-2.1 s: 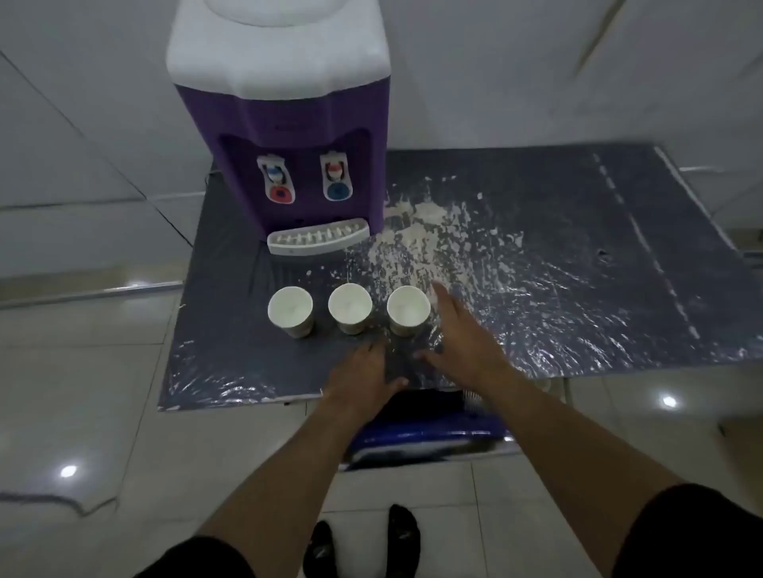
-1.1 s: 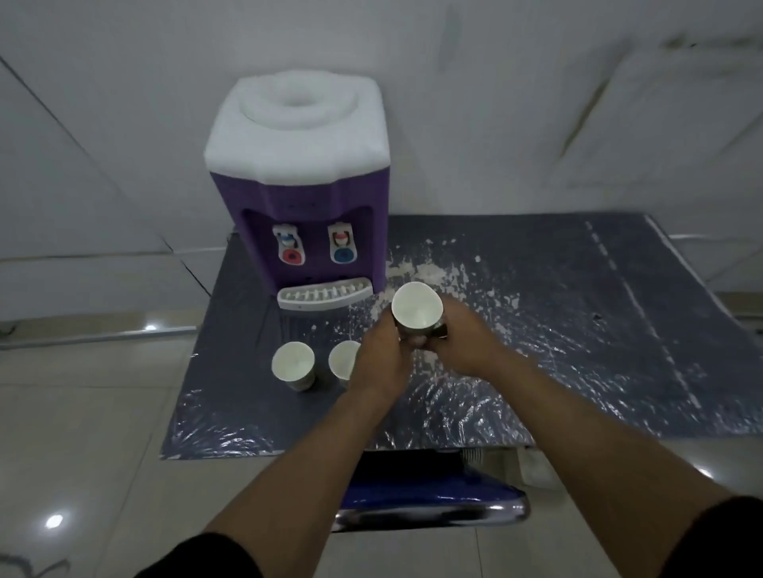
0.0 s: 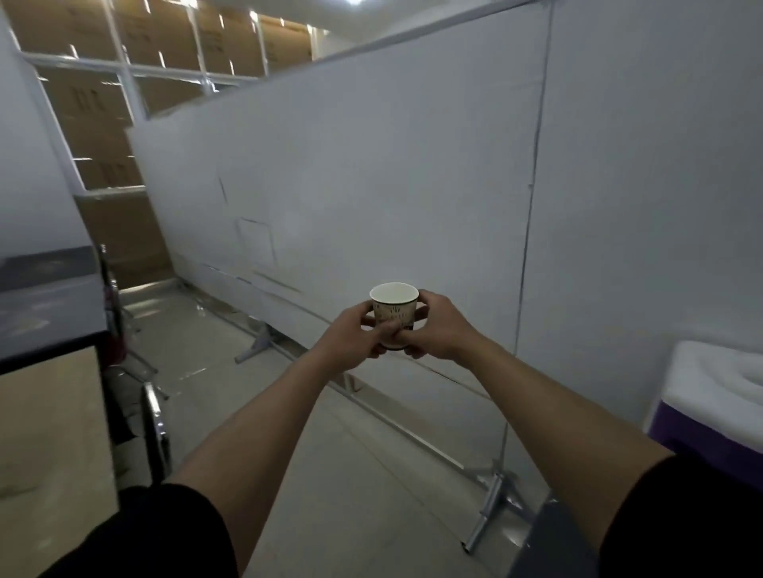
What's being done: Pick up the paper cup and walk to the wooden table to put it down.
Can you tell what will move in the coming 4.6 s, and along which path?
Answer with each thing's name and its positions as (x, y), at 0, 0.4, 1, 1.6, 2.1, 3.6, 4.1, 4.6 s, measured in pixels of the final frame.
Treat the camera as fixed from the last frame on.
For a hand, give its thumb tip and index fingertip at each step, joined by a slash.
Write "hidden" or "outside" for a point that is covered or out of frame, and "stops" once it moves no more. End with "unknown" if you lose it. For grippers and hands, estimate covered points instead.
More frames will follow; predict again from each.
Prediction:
patterned paper cup: (393, 310) (321, 279) (270, 240) (222, 215) (178, 218) outside outside outside
left hand: (395, 324)/(393, 312) (321, 289)/(320, 280) (272, 244)/(269, 240) (224, 219)/(221, 216) (183, 219)/(175, 217) outside outside (11, 409)/outside
right hand: (391, 338)/(399, 300) (320, 303)/(323, 281) (269, 254)/(271, 241) (222, 225)/(222, 215) (182, 228)/(178, 220) outside outside (15, 412)/outside

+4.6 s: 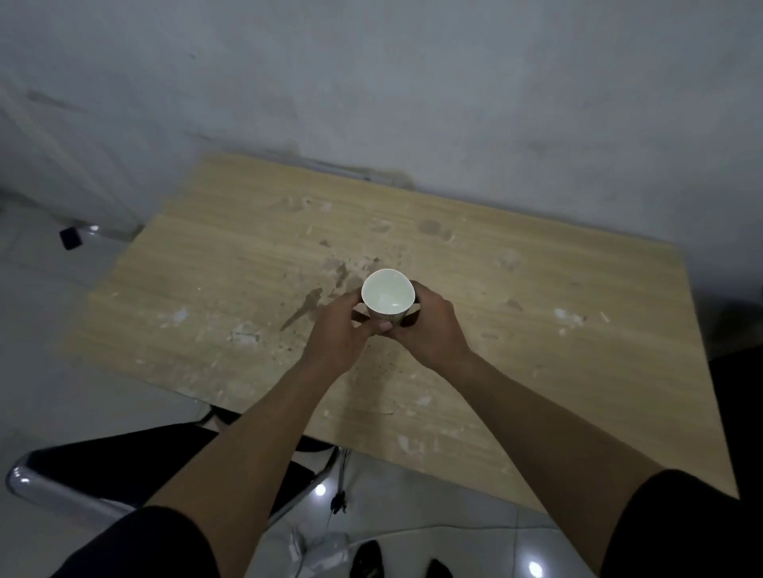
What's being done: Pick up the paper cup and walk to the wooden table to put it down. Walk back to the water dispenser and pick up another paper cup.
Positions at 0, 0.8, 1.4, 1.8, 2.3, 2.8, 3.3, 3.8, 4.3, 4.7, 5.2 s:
patterned paper cup: (387, 297) (377, 328) (376, 334) (376, 334) (376, 334) hidden hidden hidden hidden hidden hidden
left hand: (388, 327)/(379, 295) (375, 361)/(363, 310) (374, 337)/(335, 207) (341, 368)/(304, 214) (266, 451)/(198, 282) outside outside outside outside outside outside
right hand: (375, 329)/(390, 287) (362, 352)/(379, 309) (350, 316)/(371, 215) (320, 337)/(344, 221) (251, 410)/(255, 272) (74, 521)/(55, 348) outside outside outside outside outside

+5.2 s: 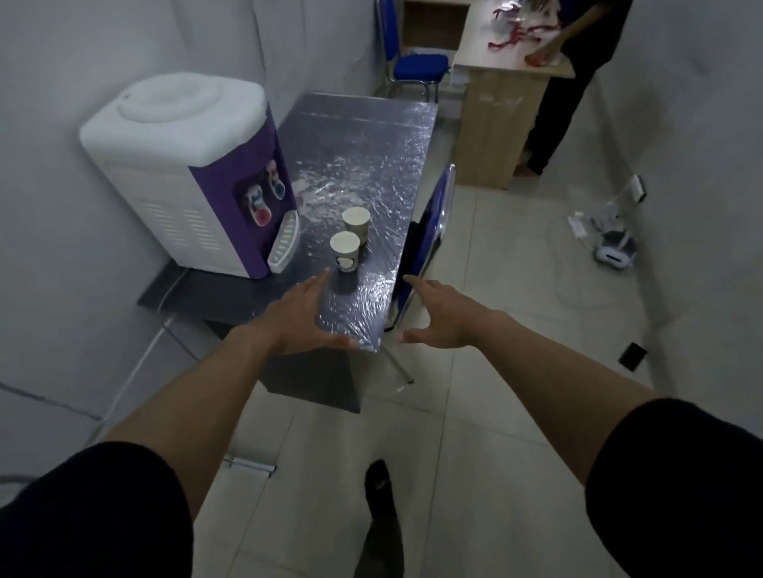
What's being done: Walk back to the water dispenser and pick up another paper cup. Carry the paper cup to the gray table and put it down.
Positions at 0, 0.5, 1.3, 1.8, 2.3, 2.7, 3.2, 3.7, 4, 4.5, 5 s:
patterned paper cup: (356, 223) (356, 223) (356, 223) (356, 223) (356, 225) (355, 222) (339, 195) (315, 200) (290, 228) (136, 310) hidden
left hand: (357, 346)/(330, 267) (361, 250)/(333, 203) (381, 209)/(328, 198) (380, 224)/(330, 210) (371, 230)/(343, 222) (366, 220)/(349, 225) (351, 195)/(330, 198) (327, 215)/(308, 206) (309, 243)/(280, 241) (185, 335)/(136, 335) unknown
right hand: (396, 339)/(406, 272) (376, 249)/(378, 204) (386, 220)/(348, 197) (382, 222)/(343, 203) (375, 233)/(347, 225) (371, 231)/(347, 224) (356, 208)/(329, 199) (335, 213)/(302, 202) (317, 240)/(279, 233) (212, 323)/(143, 330) unknown

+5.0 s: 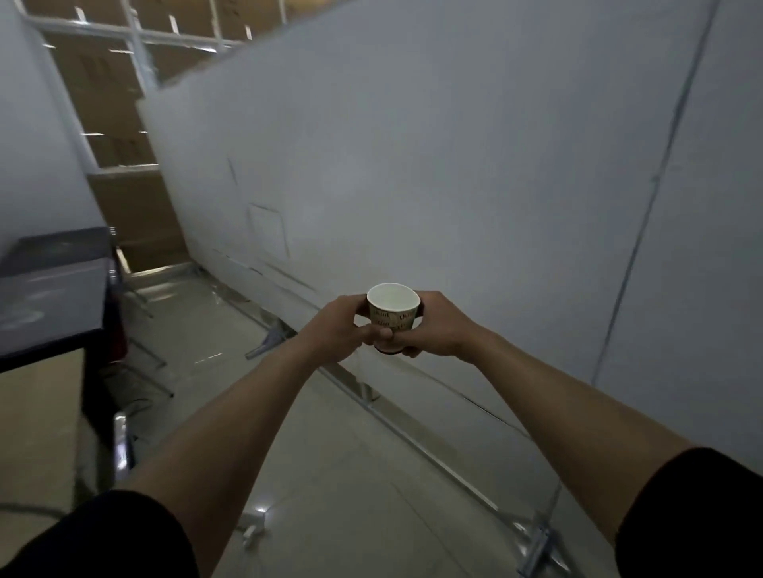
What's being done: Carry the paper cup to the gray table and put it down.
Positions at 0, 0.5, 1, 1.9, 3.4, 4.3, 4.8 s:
patterned paper cup: (392, 313) (286, 268) (248, 241) (201, 184) (171, 168) (146, 169) (127, 165)
left hand: (387, 332)/(388, 309) (284, 282)/(280, 264) (245, 252)/(242, 238) (199, 192)/(200, 184) (169, 171)/(171, 167) (147, 170)/(146, 168) (127, 167)/(127, 165)
right hand: (387, 345)/(382, 318) (288, 293)/(281, 267) (250, 257)/(242, 236) (201, 193)/(195, 180) (173, 175)/(169, 169) (147, 174)/(144, 170) (127, 171)/(125, 166)

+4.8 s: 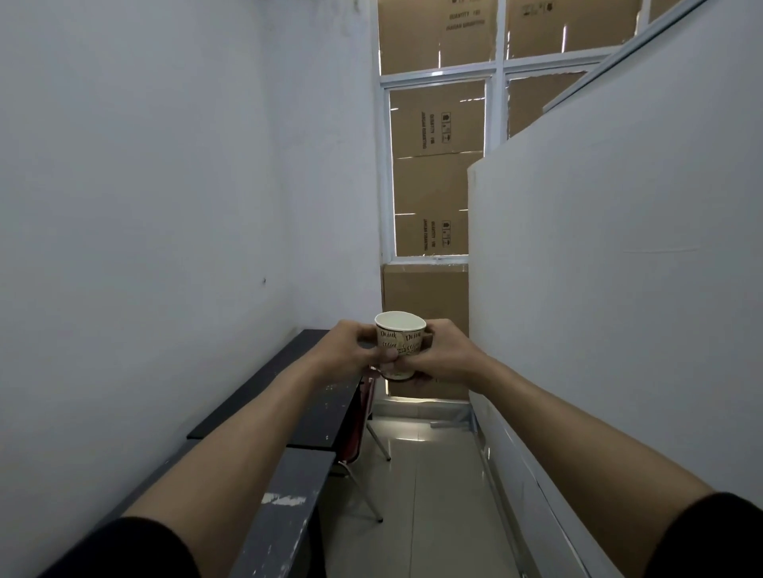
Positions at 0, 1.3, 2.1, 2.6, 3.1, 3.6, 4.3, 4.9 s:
patterned paper cup: (399, 341) (367, 297) (269, 301) (187, 328) (143, 370) (130, 397) (133, 464) (141, 528)
left hand: (397, 353)/(399, 339) (366, 304)/(365, 299) (269, 305)/(263, 301) (195, 332)/(183, 329) (161, 373)/(138, 373) (148, 403)/(125, 401) (158, 469)/(125, 474) (170, 529)/(138, 540)
right hand: (392, 369)/(392, 343) (366, 308)/(363, 298) (270, 311)/(262, 302) (198, 339)/(179, 331) (161, 380)/(134, 375) (154, 404)/(117, 401) (157, 471)/(122, 468) (162, 534)/(126, 535)

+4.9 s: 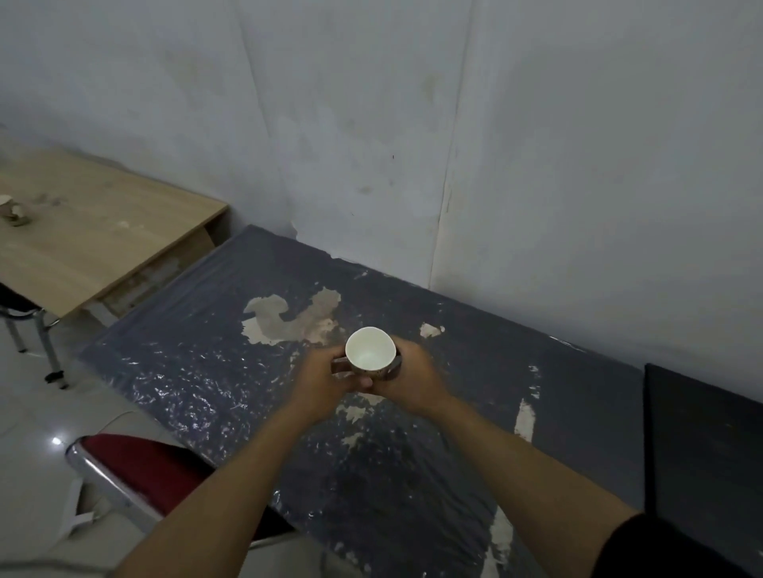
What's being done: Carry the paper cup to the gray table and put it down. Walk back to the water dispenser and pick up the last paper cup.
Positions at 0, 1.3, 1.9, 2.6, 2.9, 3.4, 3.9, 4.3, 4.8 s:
patterned paper cup: (371, 354) (363, 411) (362, 409) (362, 409) (362, 409) (362, 409) (362, 409) hidden hidden
left hand: (366, 390)/(362, 356) (361, 439)/(356, 402) (333, 452)/(303, 368) (317, 220)/(260, 94) (296, 198)/(248, 55) (198, 218)/(134, 89) outside outside outside
right hand: (359, 382)/(368, 341) (357, 431)/(364, 393) (366, 437)/(379, 355) (310, 211)/(338, 123) (291, 183)/(312, 86) (204, 200)/(216, 101) outside outside outside

